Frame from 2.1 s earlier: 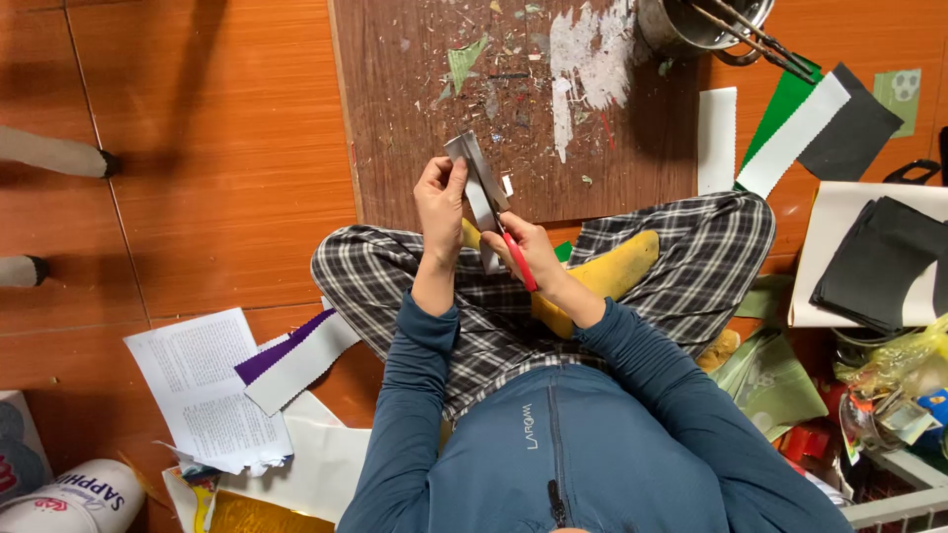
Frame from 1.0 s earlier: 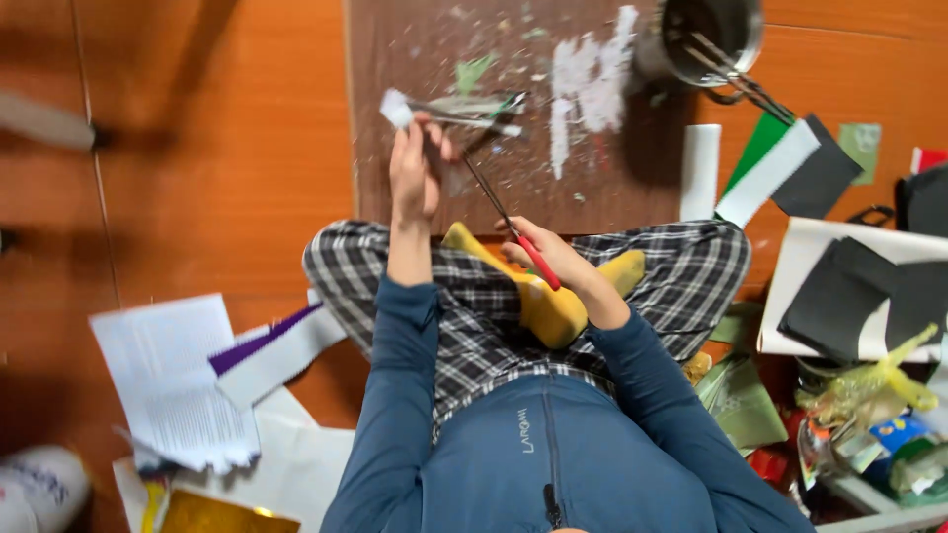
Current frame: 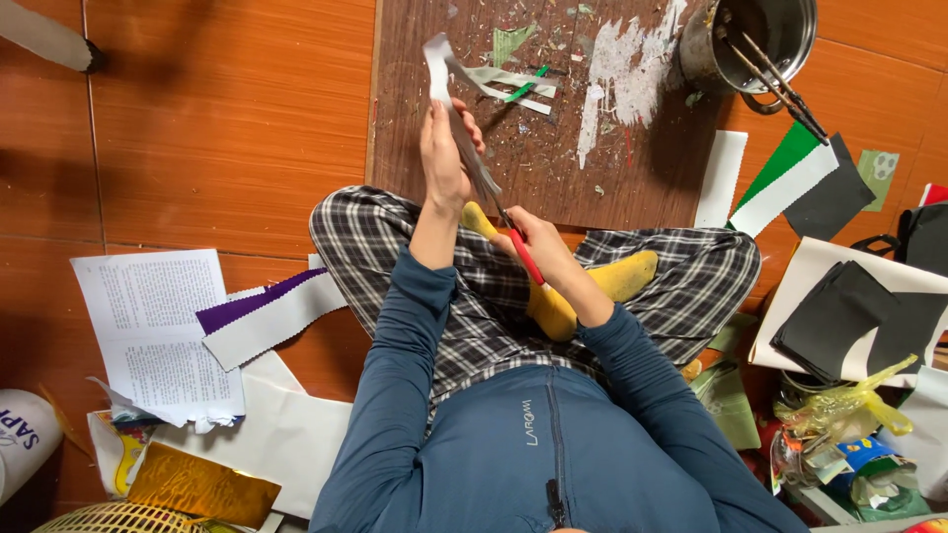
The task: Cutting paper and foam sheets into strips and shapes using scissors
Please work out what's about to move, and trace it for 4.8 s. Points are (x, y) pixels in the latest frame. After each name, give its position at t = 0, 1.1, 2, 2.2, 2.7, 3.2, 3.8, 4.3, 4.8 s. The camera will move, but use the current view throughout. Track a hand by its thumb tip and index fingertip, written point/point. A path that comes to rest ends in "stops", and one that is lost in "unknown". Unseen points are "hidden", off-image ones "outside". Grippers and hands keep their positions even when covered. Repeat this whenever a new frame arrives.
red-handled scissors: (507, 224) (514, 230) (529, 234) (533, 233) (544, 241) (575, 234) (655, 163) stops
bundle of long paper strips: (444, 92) (460, 106) (481, 117) (489, 118) (494, 124) (476, 104) (521, 120) (532, 132) (530, 133)
left hand: (437, 102)/(463, 105) (447, 112)/(472, 112) (470, 113)/(451, 90) (480, 117)/(462, 82) (487, 122)/(476, 101) (465, 100)/(450, 86) (528, 153)/(531, 137) (527, 161)/(534, 150) (533, 165)/(540, 152)
right hand: (496, 243)/(505, 226) (492, 237)/(501, 232) (499, 242)/(508, 231) (504, 242)/(512, 230) (508, 243)/(517, 233) (543, 254)/(551, 225) (572, 164)/(575, 143) (543, 155)/(549, 150) (552, 142)/(554, 143)

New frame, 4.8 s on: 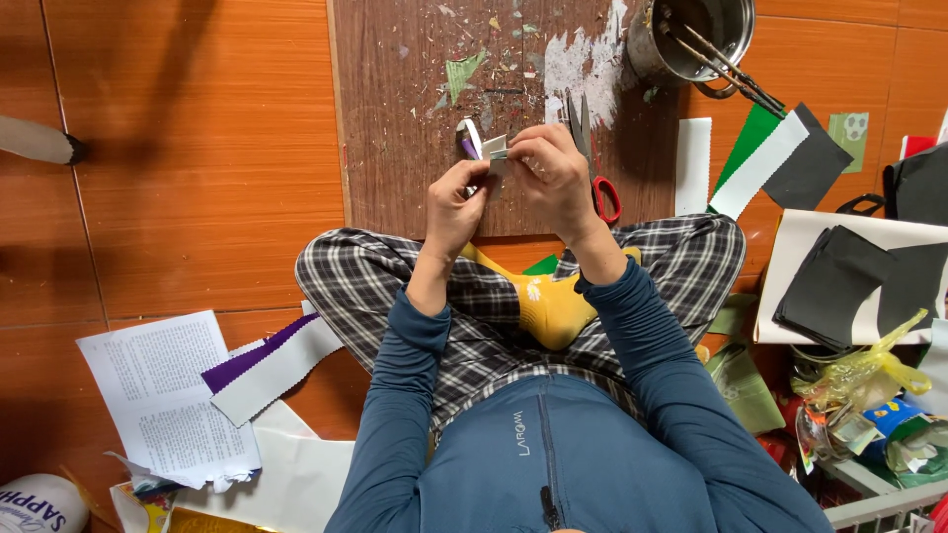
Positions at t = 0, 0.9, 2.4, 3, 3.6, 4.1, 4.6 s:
red-handled scissors: (590, 169) (590, 169) (606, 151) (634, 327) (601, 374) stops
bundle of long paper strips: (486, 150) (498, 159) (477, 176) (476, 187) (517, 217) (523, 222) (523, 233)
left hand: (496, 179)/(499, 167) (493, 170)/(492, 149) (469, 153)/(482, 155) (432, 163)/(480, 160) (482, 210)/(529, 208) (487, 225)/(533, 215) (492, 229)/(534, 215)
right hand: (508, 155)/(509, 156) (515, 143)/(502, 138) (555, 163)/(583, 123) (571, 299)/(566, 268) (556, 332)/(539, 297) (564, 329)/(546, 290) (564, 323)/(547, 291)

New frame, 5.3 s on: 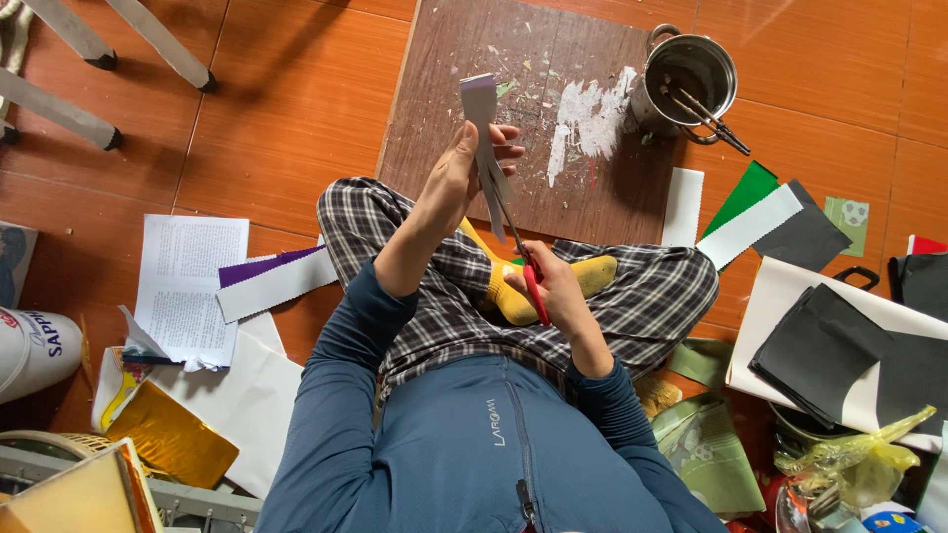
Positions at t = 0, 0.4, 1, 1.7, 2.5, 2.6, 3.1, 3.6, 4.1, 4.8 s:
red-handled scissors: (523, 255) (525, 255) (521, 254) (520, 252) (524, 250) (524, 253) (526, 248) (535, 257) (579, 248) (559, 192)
bundle of long paper strips: (486, 145) (483, 146) (485, 156) (492, 151) (511, 173) (516, 175) (554, 195) (505, 178) (544, 250) (364, 253)
left hand: (462, 123)/(497, 141) (481, 135)/(502, 137) (483, 144)/(511, 140) (493, 146)/(487, 137) (505, 161)/(502, 158) (504, 163)/(503, 160) (520, 181)/(517, 178) (446, 156)/(444, 152) (534, 263)/(532, 252) (445, 238)/(456, 227)
right hand: (502, 279)/(513, 250) (511, 279)/(511, 257) (505, 276)/(508, 255) (504, 270)/(509, 253) (503, 267)/(511, 252) (504, 267)/(510, 252) (503, 257)/(512, 245) (522, 283)/(524, 254) (540, 270)/(562, 234) (536, 216)/(539, 190)

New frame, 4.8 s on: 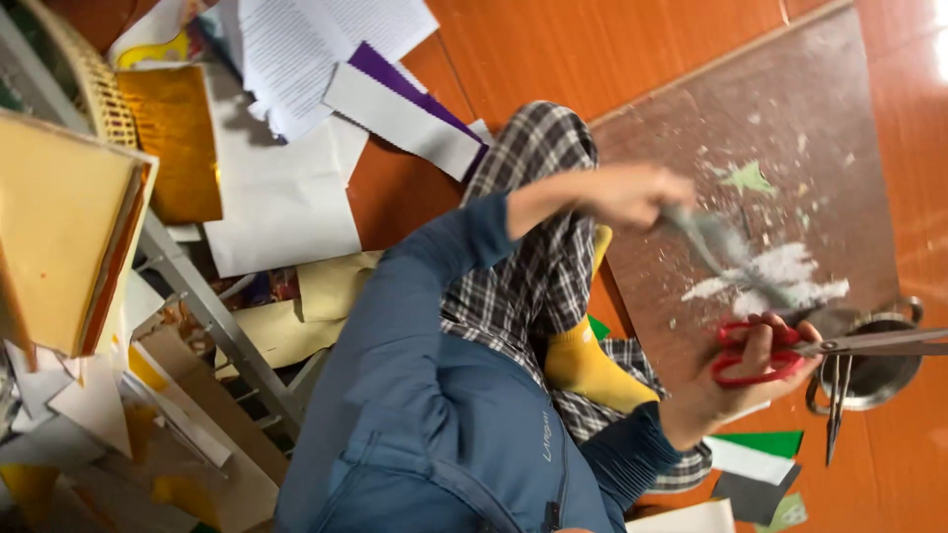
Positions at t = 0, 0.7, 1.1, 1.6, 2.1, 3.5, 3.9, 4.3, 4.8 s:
red-handled scissors: (812, 348) (709, 347) (703, 330) (709, 319) (718, 307) (705, 316) (707, 320) (717, 323) (714, 304)
bundle of long paper strips: (718, 244) (549, 54) stops
purple and white zigzag-edged strips: (406, 113) (406, 113) (416, 107) (434, 85) (384, 108) (453, 142) (454, 193) stops
folded white paper sheet: (347, 148) (347, 148) (347, 148) (347, 148) (347, 148) (347, 148) (347, 148) (381, 135) (381, 129)
left hand: (655, 215)/(678, 224) (519, 92)/(538, 87) (477, 146)/(491, 142) (443, 72)/(440, 50) (371, 84)/(386, 59) (409, 190)/(426, 195) (406, 147)/(411, 143) (382, 172)/(377, 165) (396, 158)/(389, 142)
right hand: (764, 330)/(798, 321) (693, 353)/(713, 351) (689, 332)/(712, 333) (695, 318)/(716, 320) (702, 308)/(725, 308) (687, 318)/(709, 318) (696, 323)/(712, 321) (713, 326)/(737, 329) (699, 309)/(706, 311)

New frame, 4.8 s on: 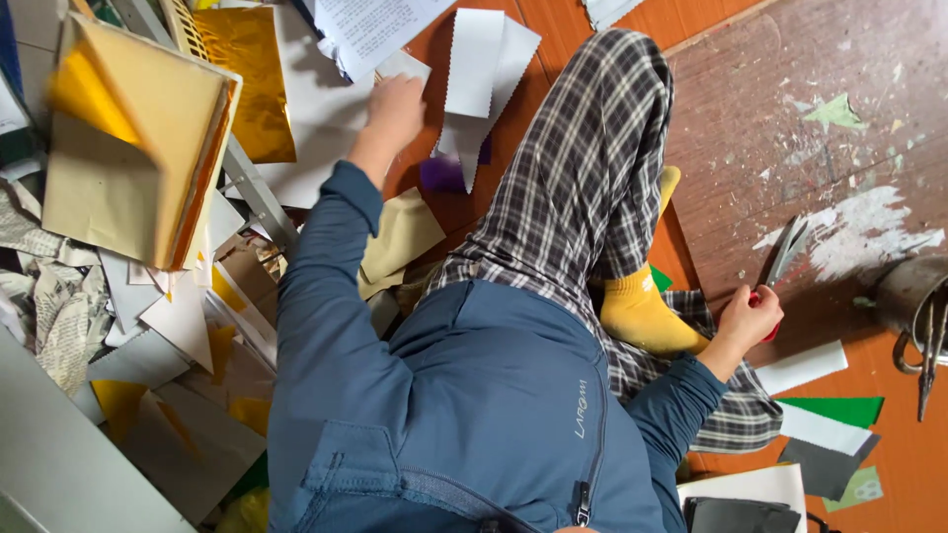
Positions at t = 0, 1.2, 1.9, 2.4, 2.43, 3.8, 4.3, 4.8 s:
red-handled scissors: (769, 281) (782, 275) (790, 285) (789, 344) (789, 344) (750, 327) (764, 345) (678, 344)
folded white paper sheet: (400, 77) (408, 53) (421, 79) (733, 245) (748, 257) (786, 229) (922, 197) outside
left hand: (421, 104)/(413, 85) (422, 95)/(414, 73) outside (629, 305)/(643, 303) (641, 309)/(655, 305) (702, 225)/(694, 200) (775, 214)/(802, 169) (779, 188)/(806, 149)
right hand: (749, 285)/(758, 287) (756, 274)/(761, 274) (764, 283)/(775, 279) (673, 281)/(698, 264) (677, 286)/(702, 271) (710, 328)/(762, 329) (718, 310)/(741, 307) (641, 331)/(658, 302)

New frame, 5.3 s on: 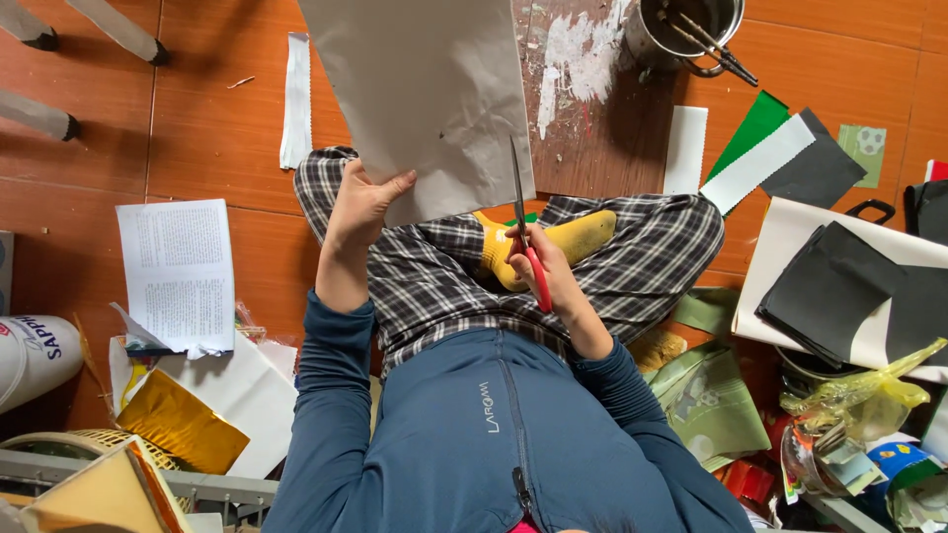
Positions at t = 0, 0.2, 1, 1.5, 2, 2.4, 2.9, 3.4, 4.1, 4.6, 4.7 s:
red-handled scissors: (524, 237) (523, 234) (523, 237) (521, 222) (508, 201) (515, 188) (511, 183) (496, 211) (488, 221) stops
folded white paper sheet: (427, 92) (424, 93) (433, 92) (461, 125) (462, 159) (462, 177) (460, 185) (408, 125) (430, 139) stops
narrow white paper strip: hidden hidden hidden hidden hidden hidden (522, 145) (512, 175) stops
left hand: (421, 176)/(408, 156) (422, 176)/(410, 155) (429, 181)/(420, 164) (439, 191)/(432, 181) (443, 208)/(439, 201) (441, 219)/(437, 212) (443, 216)/(437, 213) (407, 169)/(401, 178) (421, 181)/(417, 193) stops
right hand: (508, 257)/(507, 234) (509, 257)/(505, 235) (509, 250)/(502, 237) (508, 232)/(502, 238) (501, 205)/(493, 219) (506, 191)/(494, 209) (498, 183)/(496, 210) (488, 220)/(484, 224) (479, 234)/(477, 233) (481, 234)/(481, 244) (480, 234)/(479, 243)

